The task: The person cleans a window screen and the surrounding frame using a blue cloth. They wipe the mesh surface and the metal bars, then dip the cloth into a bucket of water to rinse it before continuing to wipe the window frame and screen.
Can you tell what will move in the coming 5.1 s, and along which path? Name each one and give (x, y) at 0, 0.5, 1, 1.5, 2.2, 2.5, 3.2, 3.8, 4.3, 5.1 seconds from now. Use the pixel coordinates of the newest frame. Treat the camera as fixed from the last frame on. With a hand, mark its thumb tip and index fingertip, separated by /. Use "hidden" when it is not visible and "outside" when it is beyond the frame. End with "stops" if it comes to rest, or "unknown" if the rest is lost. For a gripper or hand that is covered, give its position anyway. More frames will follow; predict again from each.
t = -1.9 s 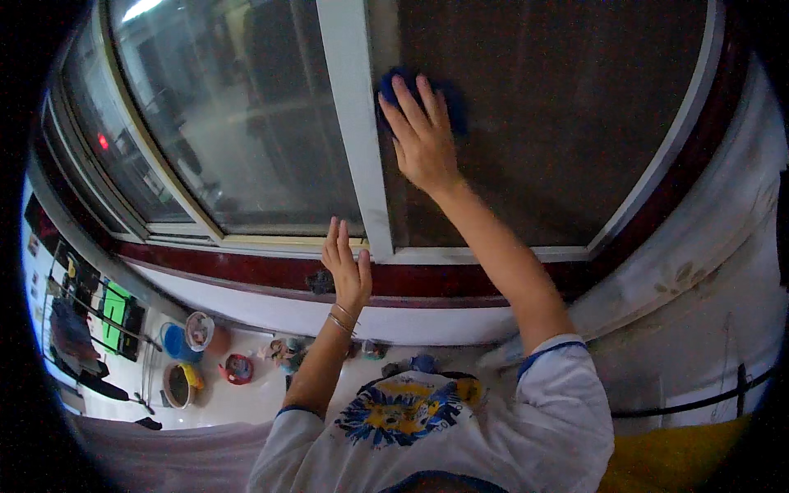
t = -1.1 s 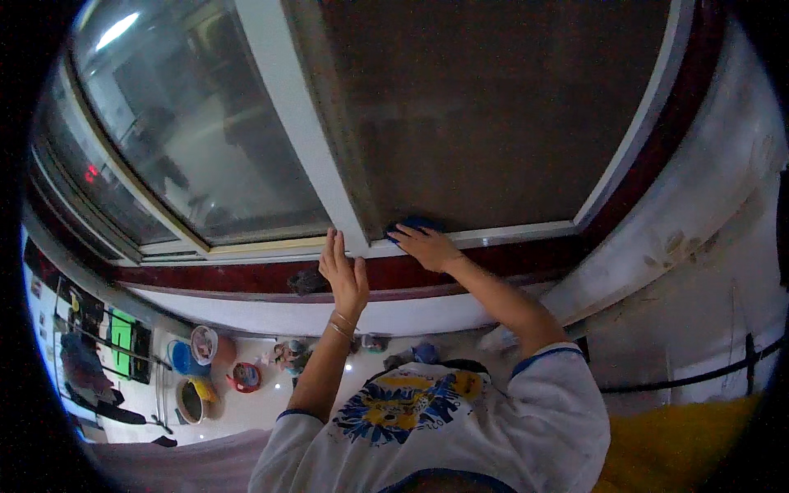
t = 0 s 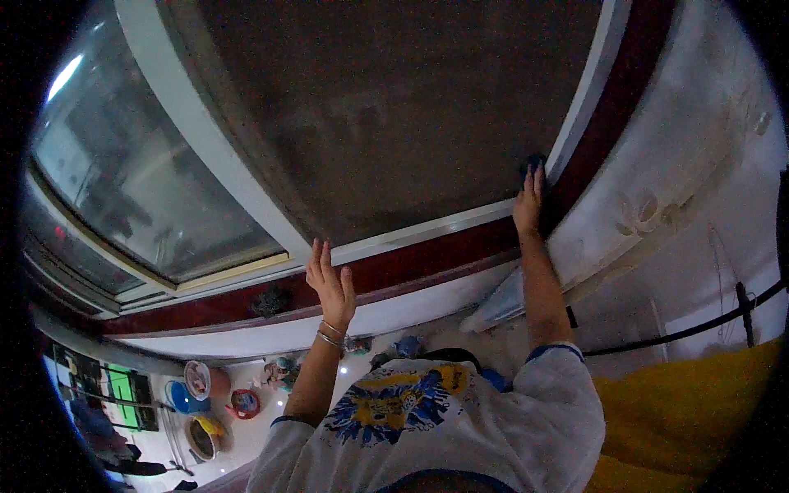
blue cloth: (533, 169) (448, 207) (361, 231) (534, 166) (388, 219) (539, 146) (393, 181) (425, 128) (437, 144) (312, 162)
left hand: (344, 267)/(327, 243) (321, 280)/(302, 258) (296, 288)/(275, 269) (305, 278)/(285, 259) (301, 284)/(280, 264) (301, 284)/(280, 266) (297, 283)/(275, 265) (298, 284)/(277, 266) (296, 279)/(275, 261) (283, 295)/(260, 277)
right hand: (526, 188)/(530, 165) (429, 219)/(450, 204) (353, 249)/(368, 225) (517, 170)/(532, 161) (394, 225)/(398, 193) (533, 147)/(550, 137) (391, 193)/(393, 168) (414, 144)/(425, 116) (440, 146)/(451, 117) (308, 183)/(290, 159)

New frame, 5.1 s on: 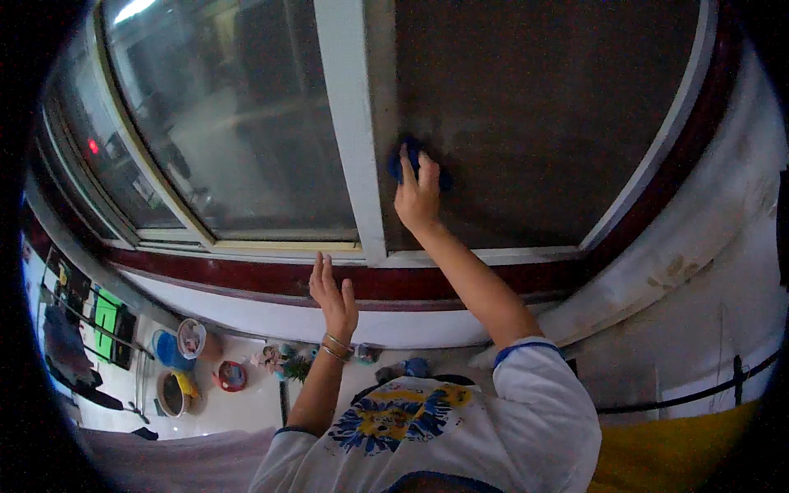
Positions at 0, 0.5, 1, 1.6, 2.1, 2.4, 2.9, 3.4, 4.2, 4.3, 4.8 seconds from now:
blue cloth: (415, 164) (407, 171) (400, 178) (415, 180) (418, 178) (420, 178) (423, 176) (472, 102) outside outside (503, 153)
left hand: (346, 280)/(327, 257) (337, 276)/(318, 255) (340, 283)/(321, 261) (345, 285)/(326, 263) (325, 270)/(303, 249) (320, 273)/(298, 254) unknown
right hand: (404, 182)/(398, 154) outside (390, 193)/(390, 184) (394, 196)/(392, 183) unknown

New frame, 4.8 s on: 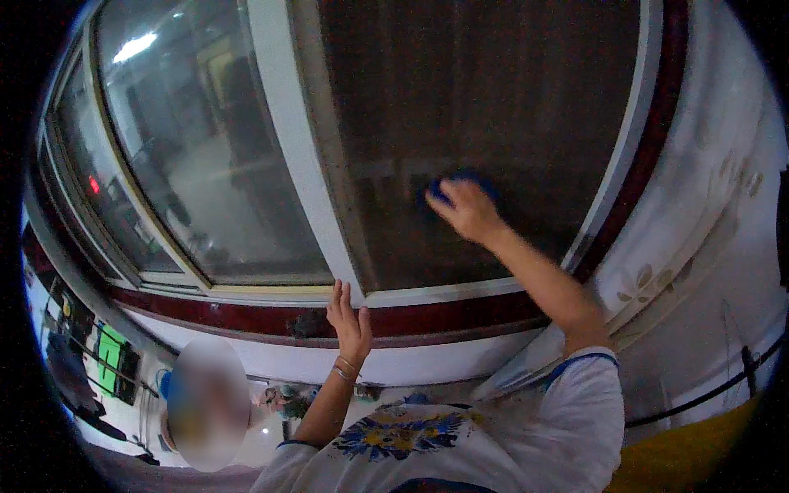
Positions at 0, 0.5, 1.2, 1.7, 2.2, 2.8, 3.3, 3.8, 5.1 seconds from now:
blue cloth: (461, 191) (531, 11) (614, 24) (526, 163) (602, 67) (630, 53) (569, 212) (599, 66) (536, 259)
left hand: (363, 308)/(345, 285) (365, 308)/(346, 286) (368, 309)/(349, 288) (372, 304)/(354, 282) (373, 310)/(356, 288) (371, 313)/(353, 291) (375, 315)/(359, 292) (373, 318)/(358, 295) (348, 334)/(334, 311)
right hand: (437, 211)/(432, 193) (524, 13)/outside (612, 8)/outside (512, 160)/(515, 144) (583, 66)/(585, 46) (620, 56)/(625, 36) (561, 214)/(571, 200) (587, 78)/(593, 57) (522, 255)/(535, 252)

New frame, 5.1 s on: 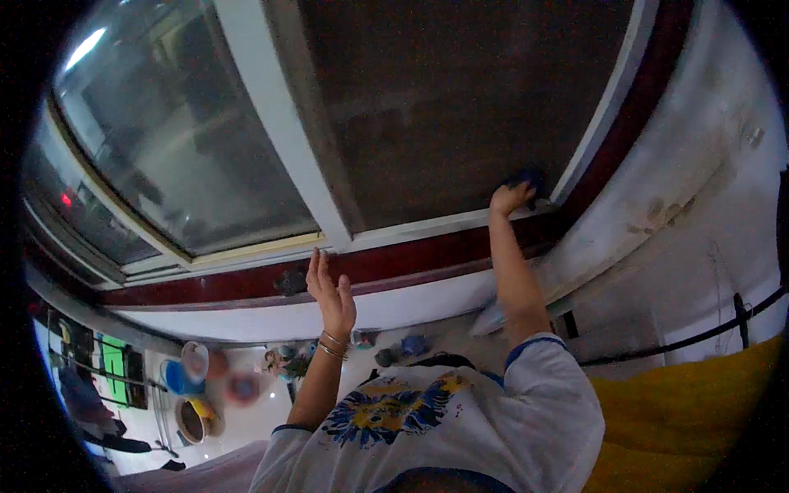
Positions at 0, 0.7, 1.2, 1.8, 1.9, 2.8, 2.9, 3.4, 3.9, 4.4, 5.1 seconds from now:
blue cloth: (526, 186) (376, 220) (408, 217) (420, 162) (422, 132) outside outside outside (337, 49) outside hidden
left hand: (342, 275)/(324, 252) (324, 277)/(305, 253) (382, 228)/(372, 208) (412, 152)/(409, 153) (416, 135)/(411, 137) (319, 139)/(295, 108) (340, 135)/(316, 100) (328, 136)/(305, 102) (325, 129)/(300, 98) (327, 138)/(301, 107) (306, 149)/(279, 125)
right hand: (512, 182)/(525, 179) (391, 208)/(383, 200) (421, 209)/(405, 195) (414, 182)/(439, 136) (417, 158)/(436, 113) unknown

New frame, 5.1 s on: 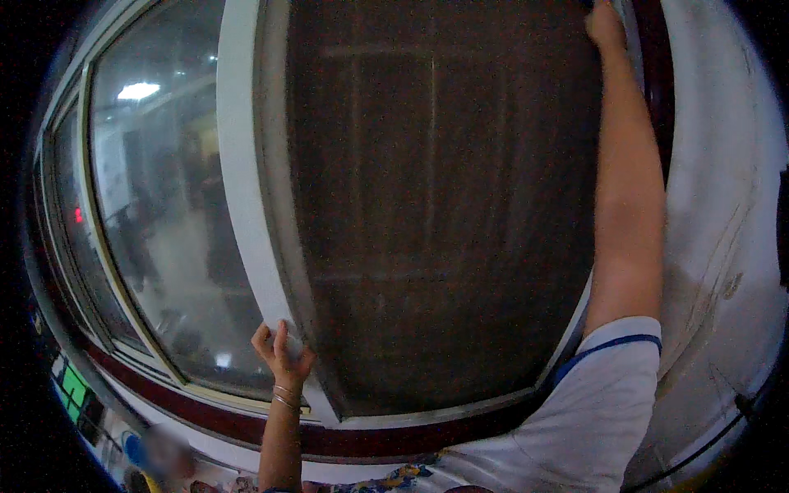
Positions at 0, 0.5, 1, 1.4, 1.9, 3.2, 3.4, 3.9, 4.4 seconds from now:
blue cloth: (592, 6) (576, 9) (555, 15) (480, 26) (553, 84) (346, 144) (362, 178) (480, 145) hidden
left hand: (303, 344)/(281, 323) (302, 341)/(280, 320) (305, 336)/(284, 314) (307, 336)/(286, 313) (303, 334)/(283, 312) (308, 329)/(287, 307) (308, 330)/(287, 308) (309, 332)/(288, 310) (300, 334)/(279, 312)
right hand: (601, 18)/outside outside (556, 27)/(556, 2) (474, 29)/(471, 9) (556, 101)/(552, 67) (348, 181)/(322, 156) (376, 210)/(352, 188) (457, 167)/(453, 134) (449, 92)/(441, 64)

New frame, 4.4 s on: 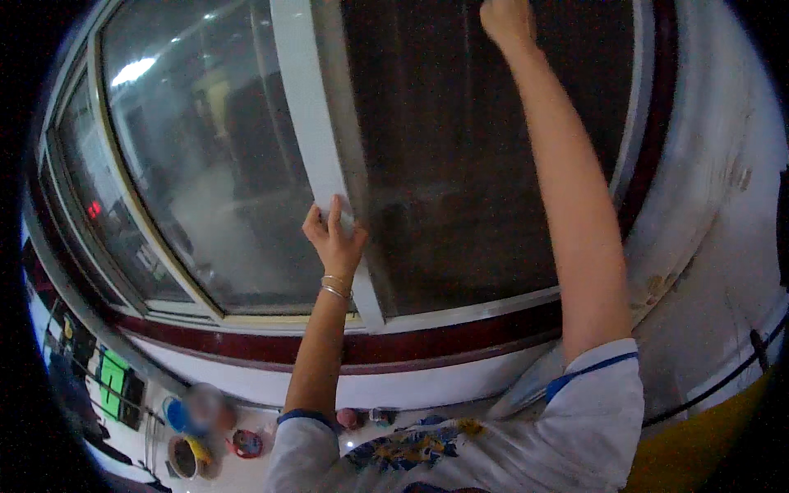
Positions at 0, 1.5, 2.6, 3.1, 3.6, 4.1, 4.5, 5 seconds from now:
blue cloth: hidden (385, 203) (427, 259) (409, 297) (543, 281) (563, 274) (481, 276) (506, 251)
left hand: (356, 225)/(336, 198) (355, 319)/(338, 300) (372, 319)/(358, 301) (377, 320)/(365, 302) (372, 296)/(352, 278) unknown
right hand: outside (386, 235)/(371, 215) (437, 280)/(421, 270) (425, 315)/(413, 309) (541, 301)/(535, 287) (542, 272)/(557, 264) (479, 287)/(478, 282) (488, 265)/(497, 248)

